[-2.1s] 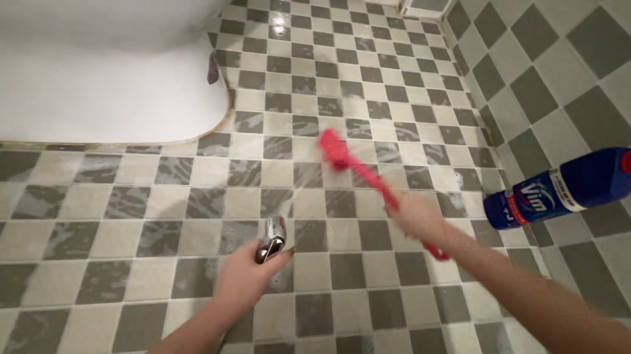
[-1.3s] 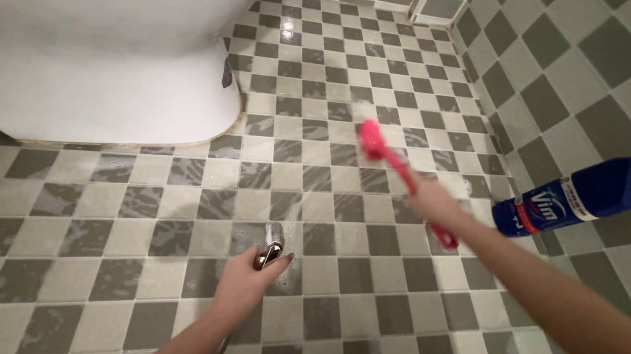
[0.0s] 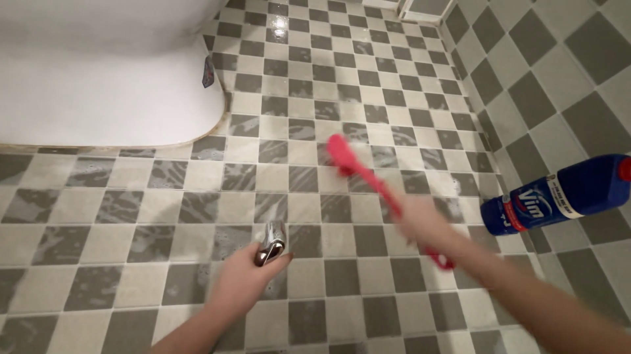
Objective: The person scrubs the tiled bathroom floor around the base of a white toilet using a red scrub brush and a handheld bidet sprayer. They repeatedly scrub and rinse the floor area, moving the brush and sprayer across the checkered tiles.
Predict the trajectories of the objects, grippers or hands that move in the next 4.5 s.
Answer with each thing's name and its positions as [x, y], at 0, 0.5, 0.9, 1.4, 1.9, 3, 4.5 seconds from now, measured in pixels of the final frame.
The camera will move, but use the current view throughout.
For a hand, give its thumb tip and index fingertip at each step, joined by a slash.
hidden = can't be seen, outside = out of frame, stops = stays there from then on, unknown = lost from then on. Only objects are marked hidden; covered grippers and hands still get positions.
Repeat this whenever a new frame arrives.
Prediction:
red scrub brush: [383, 193] [393, 183] [354, 223] [333, 242] [363, 221] [397, 185] [394, 229]
chrome bidet sprayer: [271, 246] [264, 235] [269, 232] [268, 232] [260, 231] [313, 229] [325, 218]
left hand: [289, 257]/[275, 268] [286, 245]/[274, 254] [290, 246]/[281, 251] [290, 242]/[281, 250] [280, 240]/[263, 254] [336, 239]/[310, 252] [351, 230]/[314, 244]
right hand: [393, 217]/[390, 219] [406, 206]/[399, 171] [374, 254]/[374, 261] [358, 269]/[338, 229] [377, 253]/[368, 243] [412, 208]/[404, 176] [410, 259]/[400, 219]

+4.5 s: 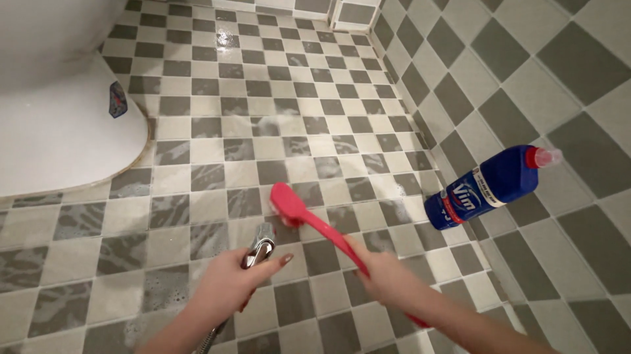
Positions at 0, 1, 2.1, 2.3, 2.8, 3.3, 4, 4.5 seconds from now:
red scrub brush: [340, 244] [356, 200] [324, 196] [296, 268] [286, 234] [280, 211] [299, 242] [243, 233]
chrome bidet sprayer: [259, 250] [239, 269] [200, 293] [190, 292] [164, 301] [129, 315] [135, 312] [130, 316]
left hand: [288, 258]/[249, 281] [264, 277]/[236, 302] [225, 300]/[201, 324] [212, 300]/[198, 320] [189, 306]/[179, 330] [157, 312]/[133, 353] [167, 310]/[140, 349] [161, 313]/[138, 350]
right hand: [358, 273]/[345, 233] [367, 220]/[355, 192] [337, 217]/[326, 183] [315, 295]/[294, 253] [299, 263]/[301, 270] [293, 231]/[278, 197] [317, 267]/[315, 262] [254, 251]/[240, 216]

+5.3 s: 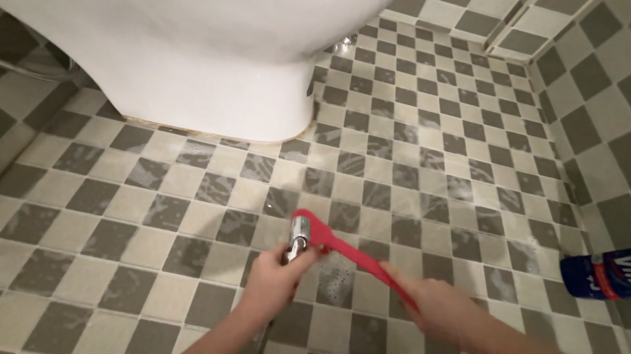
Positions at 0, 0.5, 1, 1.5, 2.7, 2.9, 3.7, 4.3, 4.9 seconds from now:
red scrub brush: [373, 267] [370, 260] [367, 257] [436, 209] [517, 234] [466, 282] [433, 242] [363, 223] [348, 197]
chrome bidet sprayer: [297, 243] [302, 248] [323, 253] [350, 255] [383, 255] [386, 256] [373, 253] [324, 254] [312, 248]
left hand: [317, 252]/[302, 272] [321, 257]/[302, 276] [344, 265]/[323, 281] [372, 267]/[353, 279] [405, 268]/[386, 280] [406, 271]/[380, 279] [392, 268]/[368, 278] [345, 263]/[328, 276] [330, 259]/[307, 274]
right hand: [403, 303]/[381, 257] [404, 291]/[374, 252] [395, 284]/[368, 248] [444, 233]/[441, 195] [524, 259]/[522, 230] [476, 311]/[468, 306] [445, 266]/[438, 267] [380, 244]/[364, 220] [358, 216]/[342, 189]

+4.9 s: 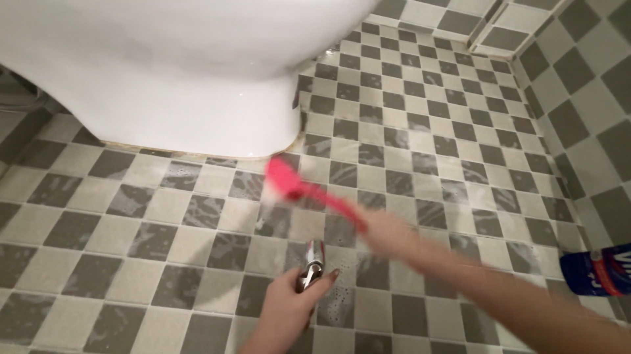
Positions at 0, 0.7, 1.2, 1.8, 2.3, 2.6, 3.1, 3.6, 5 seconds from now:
red scrub brush: [345, 210] [353, 177] [329, 187] [318, 181] [322, 189] [323, 165] [327, 174] [328, 163] [330, 170]
chrome bidet sprayer: [313, 267] [308, 262] [305, 256] [276, 241] [268, 237] stops
left hand: [332, 278]/[309, 295] [328, 269]/[306, 292] [329, 261]/[300, 284] [297, 250]/[293, 260] [292, 240]/[273, 266] [294, 242]/[273, 269] [292, 240]/[279, 264] [290, 239]/[267, 267] [288, 238]/[272, 265]
right hand: [357, 229]/[338, 201] [362, 195]/[354, 169] [328, 204]/[329, 185] [311, 194]/[317, 183] [318, 211]/[320, 193] [314, 179]/[320, 173] [322, 191]/[326, 180] [316, 174]/[326, 167] [317, 180]/[328, 181]

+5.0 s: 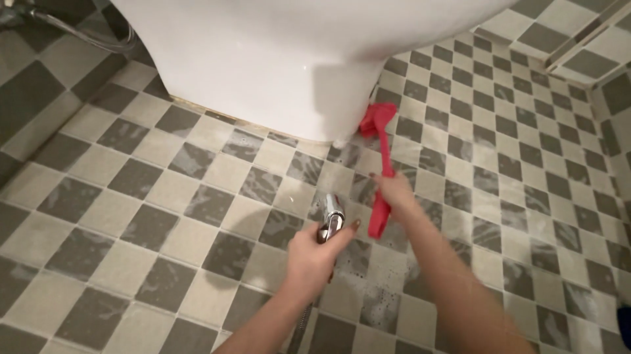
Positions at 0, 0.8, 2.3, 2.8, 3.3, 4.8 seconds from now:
red scrub brush: [386, 166] [409, 207] [327, 158] [327, 159] [322, 161] [378, 197]
chrome bidet sprayer: [331, 220] [324, 219] [297, 213] [288, 211] [275, 209] [292, 217]
left hand: [354, 227]/[332, 251] [347, 223]/[327, 246] [318, 216]/[303, 242] [308, 214]/[296, 238] [295, 208]/[287, 236] [317, 221]/[304, 245]
right hand: [371, 174]/[381, 177] [424, 220]/[417, 229] [327, 165]/[341, 180] [328, 165]/[340, 180] [325, 170]/[337, 185] [381, 207]/[386, 226]

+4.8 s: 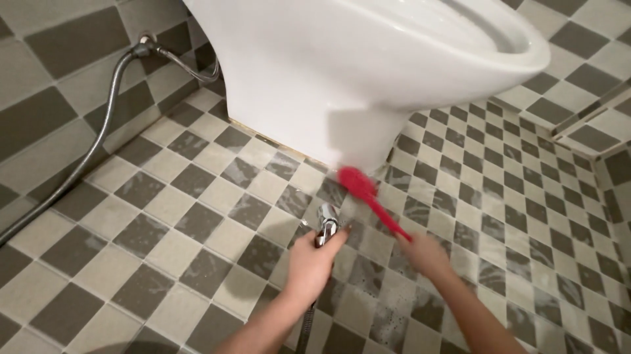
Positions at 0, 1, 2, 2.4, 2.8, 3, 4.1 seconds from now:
red scrub brush: [394, 227] [394, 250] [387, 250] [402, 291] [392, 300] [396, 280] [447, 260]
chrome bidet sprayer: [326, 227] [352, 235] [359, 238] [354, 239] [356, 240] [360, 244] [383, 256]
left hand: [347, 233]/[333, 252] [370, 241]/[352, 263] [379, 249]/[360, 264] [373, 252]/[358, 266] [374, 253]/[354, 268] [380, 254]/[358, 271] [402, 268]/[381, 281]
right hand: [396, 237]/[400, 255] [395, 249]/[395, 272] [383, 242]/[398, 283] [406, 297]/[415, 330] [399, 320]/[406, 350] [398, 276]/[405, 320] [448, 258]/[448, 290]

